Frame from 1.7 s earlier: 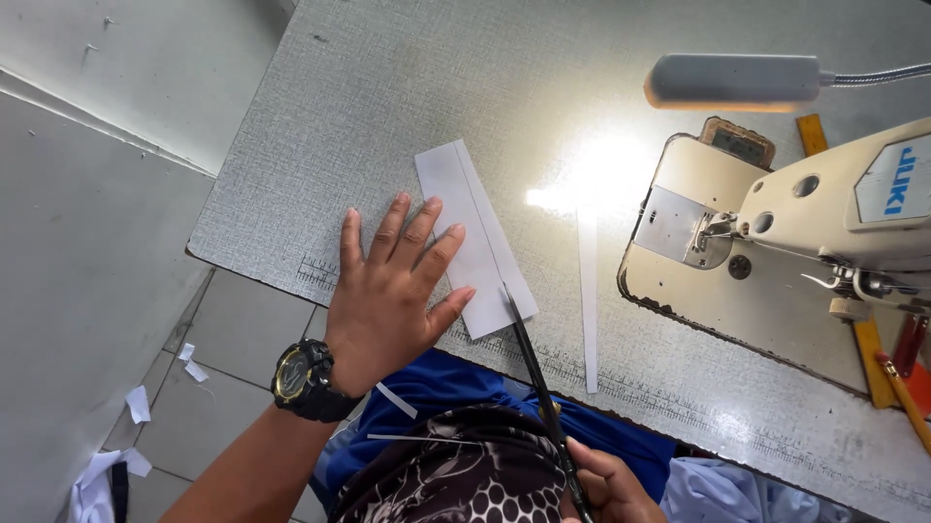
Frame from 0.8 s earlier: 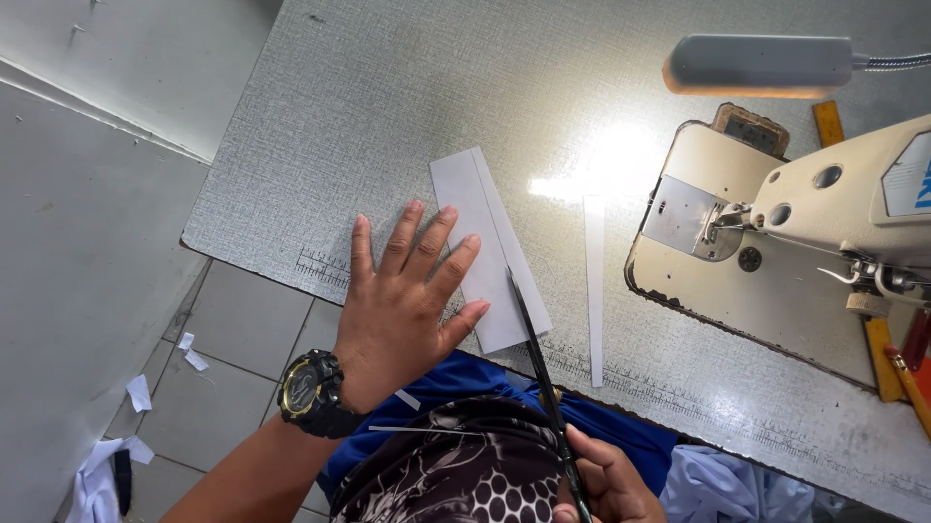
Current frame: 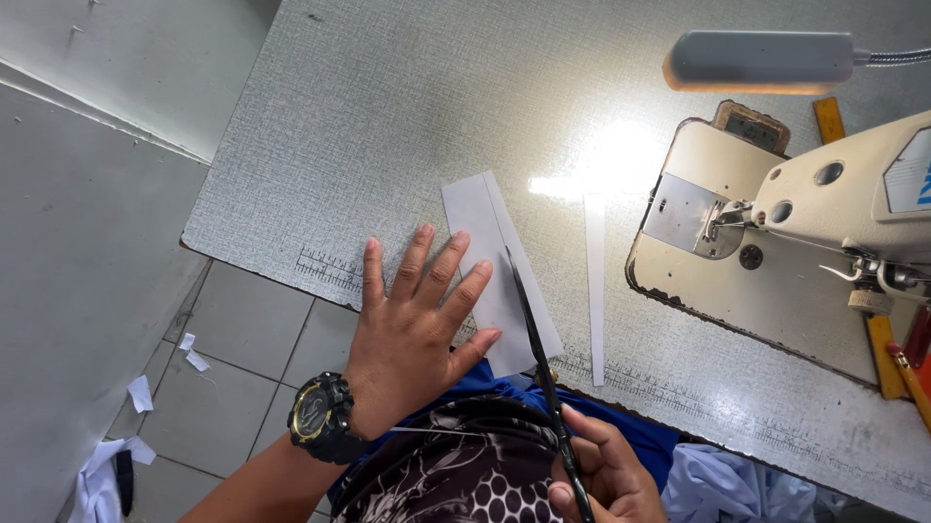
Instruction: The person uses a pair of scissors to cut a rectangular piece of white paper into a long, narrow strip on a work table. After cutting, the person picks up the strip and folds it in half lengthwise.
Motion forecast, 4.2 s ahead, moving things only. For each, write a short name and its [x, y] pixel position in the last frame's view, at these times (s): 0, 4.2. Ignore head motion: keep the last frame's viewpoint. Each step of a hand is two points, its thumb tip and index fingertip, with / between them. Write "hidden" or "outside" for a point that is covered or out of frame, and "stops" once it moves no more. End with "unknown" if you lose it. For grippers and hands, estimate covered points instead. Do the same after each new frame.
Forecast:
right hand: [551, 486]/[563, 407] [543, 457]/[558, 400]

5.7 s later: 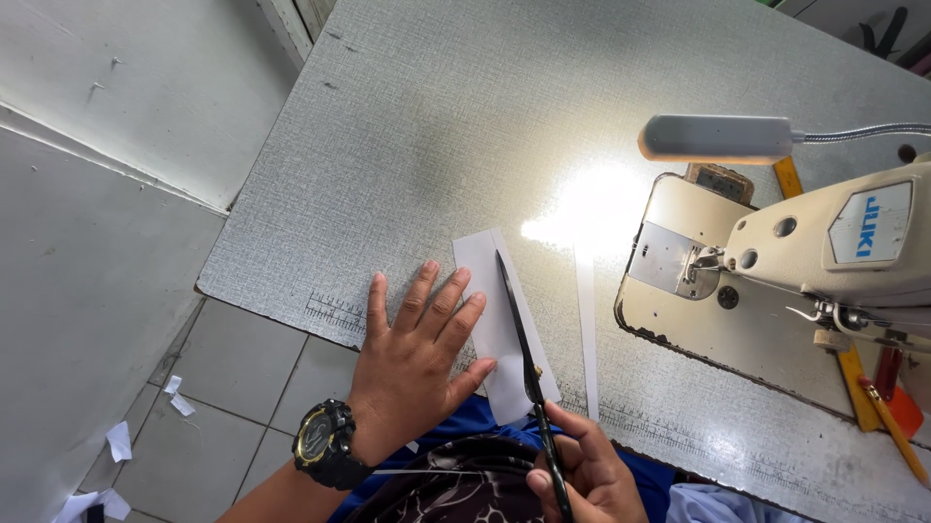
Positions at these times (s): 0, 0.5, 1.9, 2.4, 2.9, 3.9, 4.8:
black tailor scissors: [534, 384] [529, 367] hidden hidden [767, 323] [811, 437] [811, 437]
wide white paper piece: [496, 327] [493, 328] [479, 356] [474, 419] stops
narrow white paper strip: [588, 331] [588, 331] [588, 331] [588, 331] [588, 331] [581, 358] outside
tapered white paper strip: hidden hidden [541, 352] [541, 352] [538, 353] [549, 271] [529, 485]
left hand: [495, 363]/[481, 297] [494, 364]/[482, 299] [508, 337]/[480, 276] [557, 482]/[548, 376] [537, 430]/[547, 407] [561, 326]/[564, 316] [535, 498]/[551, 487]
right hand: [531, 474]/[543, 403] [527, 451]/[535, 384] unknown

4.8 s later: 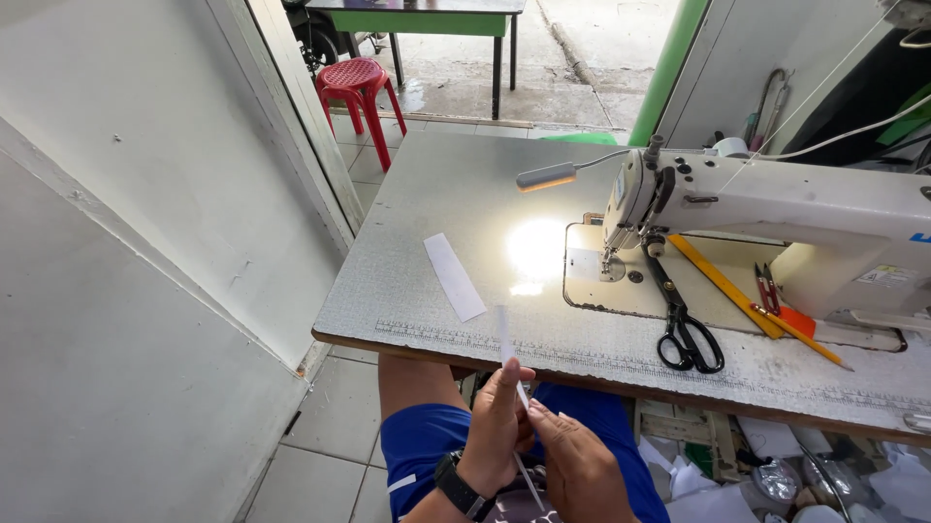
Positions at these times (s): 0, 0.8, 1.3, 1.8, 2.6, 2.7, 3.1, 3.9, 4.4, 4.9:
narrow white paper strip: [518, 389] [584, 422] [587, 453] [557, 412] [541, 406] [544, 408] [553, 412] [557, 415] [556, 414] [539, 452]
tapered white paper strip: [514, 375] [572, 428] [557, 402] [564, 399] [548, 414] [549, 418] [555, 422] [557, 425] [556, 424] [555, 447]
left hand: [510, 361]/[531, 381] [556, 422]/[559, 443] [543, 419]/[552, 401] [547, 414]/[557, 403] [546, 420]/[548, 428] [546, 423]/[549, 431] [555, 429]/[553, 437] [559, 432]/[557, 443] [556, 428]/[554, 442] [564, 436]/[554, 447]
right hand: [548, 440]/[531, 412] [611, 407]/[603, 421] [608, 425]/[604, 424] [561, 422]/[564, 429] [568, 422]/[567, 426] [570, 420]/[567, 427] [574, 418]/[571, 428] [576, 418]/[571, 430] [593, 410]/[571, 418] [566, 412]/[569, 424]

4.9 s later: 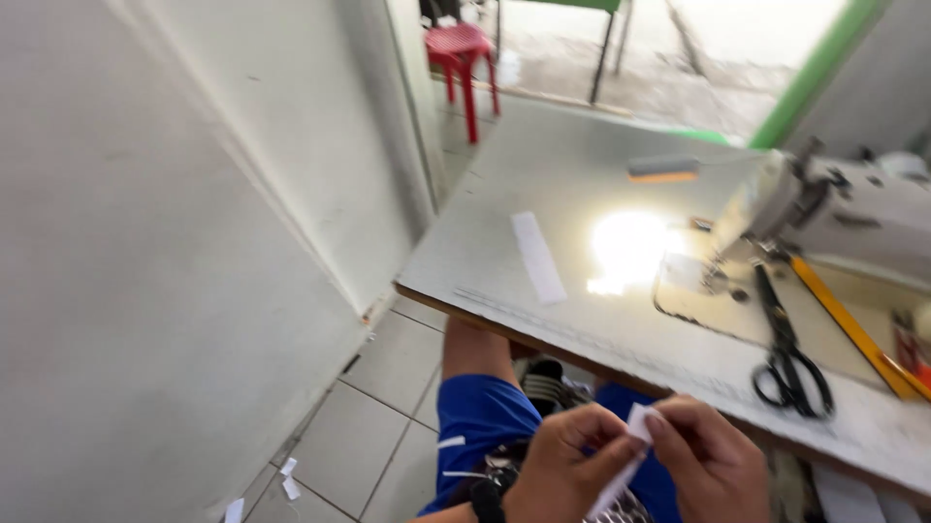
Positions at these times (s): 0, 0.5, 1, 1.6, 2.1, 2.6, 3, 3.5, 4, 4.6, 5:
narrow white paper strip: [630, 450] [616, 426] [597, 428] [607, 417] [632, 369] [612, 363] [586, 322] [599, 352] [598, 337] [593, 336] [589, 337]
tapered white paper strip: [630, 450] [616, 426] [597, 428] [607, 417] [632, 369] [612, 363] [586, 322] [599, 352] [598, 337] [593, 336] [589, 337]
left hand: [643, 441]/[630, 450] [623, 426]/[600, 440] [590, 396]/[579, 411] [567, 439]/[565, 447] [599, 430]/[596, 438] [606, 433]/[605, 442] [593, 378]/[593, 387] [616, 404]/[610, 408] [606, 382]/[604, 383] [605, 375]/[598, 380] [597, 367]/[592, 376]
right hand: [650, 418]/[650, 431] [619, 414]/[624, 422] [602, 438]/[598, 440] [649, 413]/[641, 398] [609, 407]/[618, 434] [613, 411]/[618, 422] [647, 419]/[614, 423] [632, 419]/[622, 429] [636, 426]/[630, 439] [634, 427]/[633, 445] [638, 434]/[625, 429]

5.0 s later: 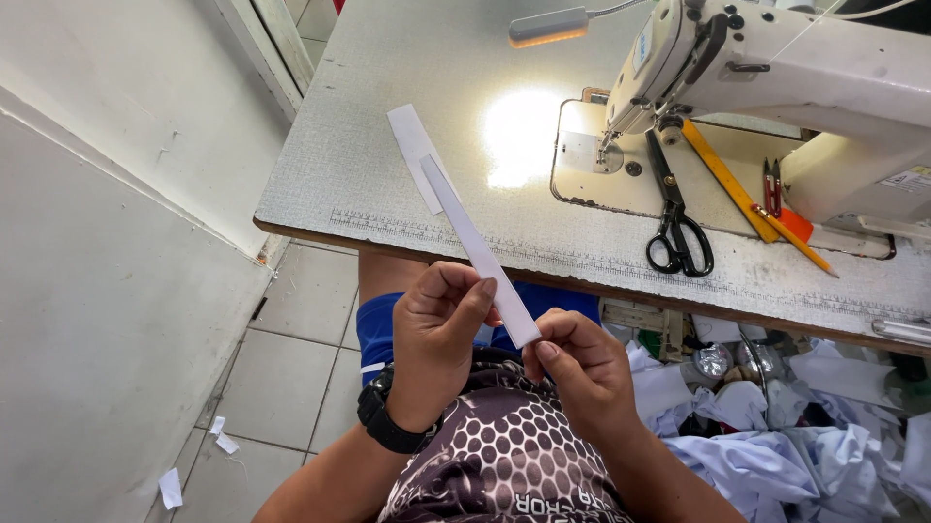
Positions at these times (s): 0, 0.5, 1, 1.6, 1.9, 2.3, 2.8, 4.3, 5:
black tailor scissors: [672, 208] [672, 208] [672, 208] [672, 208] [672, 208] [672, 208] [672, 208] [671, 200] [579, 346]
narrow white paper strip: [479, 250] [478, 245] [479, 249] [474, 246] [472, 245] [473, 245] [479, 245] [482, 237] [492, 229]
tapered white paper strip: [479, 250] [478, 245] [479, 249] [474, 246] [472, 245] [473, 245] [479, 245] [482, 237] [492, 229]
left hand: [490, 284]/[486, 294] [494, 286]/[488, 293] [489, 283]/[484, 289] [477, 259]/[471, 267] [473, 256]/[469, 264] [473, 256]/[469, 264] [502, 289]/[491, 294] [500, 281]/[496, 286] [502, 269]/[496, 276]
right hand: [541, 343]/[528, 341] [526, 341]/[523, 345] [527, 340]/[524, 347] [532, 339]/[529, 351] [534, 339]/[530, 347] [532, 339]/[531, 348] [533, 336]/[530, 344] [659, 239]/[676, 209] [565, 406]/[567, 356]

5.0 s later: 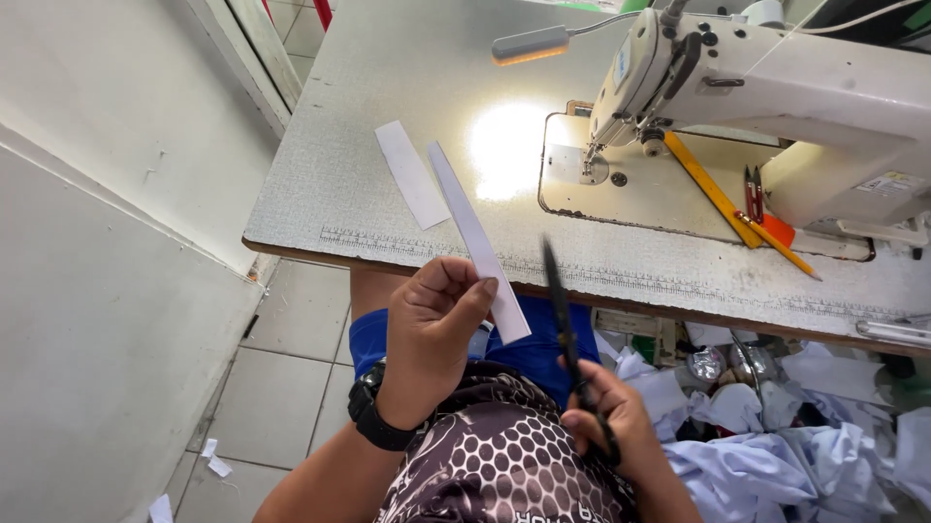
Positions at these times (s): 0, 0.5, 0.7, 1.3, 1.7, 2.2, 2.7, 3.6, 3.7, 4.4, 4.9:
black tailor scissors: [570, 356] [565, 403] [560, 405] [557, 404] [557, 402] [556, 400] [558, 402] [553, 392] [554, 391] stops
narrow white paper strip: [479, 244] [442, 218] [436, 212] [444, 214] [443, 214] [443, 213] [440, 216] [455, 225] [456, 228] [478, 247] [493, 253]
tapered white paper strip: [479, 244] [442, 218] [436, 212] [444, 214] [443, 214] [443, 213] [440, 216] [455, 225] [456, 228] [478, 247] [493, 253]
left hand: [490, 283]/[484, 290] [460, 264]/[456, 271] [458, 259]/[455, 267] [470, 273]/[466, 283] [471, 273]/[467, 285] [472, 274]/[466, 282] [469, 273]/[462, 287] [479, 278]/[472, 292] [477, 277]/[472, 293] [493, 288]/[486, 300] [509, 300]/[501, 309]
right hand: [559, 417]/[559, 366] [562, 505]/[554, 404] [563, 508]/[557, 409] [567, 511]/[558, 408] [565, 507]/[555, 406] [564, 508]/[557, 408] [556, 501]/[557, 404] [548, 485]/[555, 397] [548, 486]/[557, 398] [545, 478]/[561, 394] [543, 478]/[556, 392]

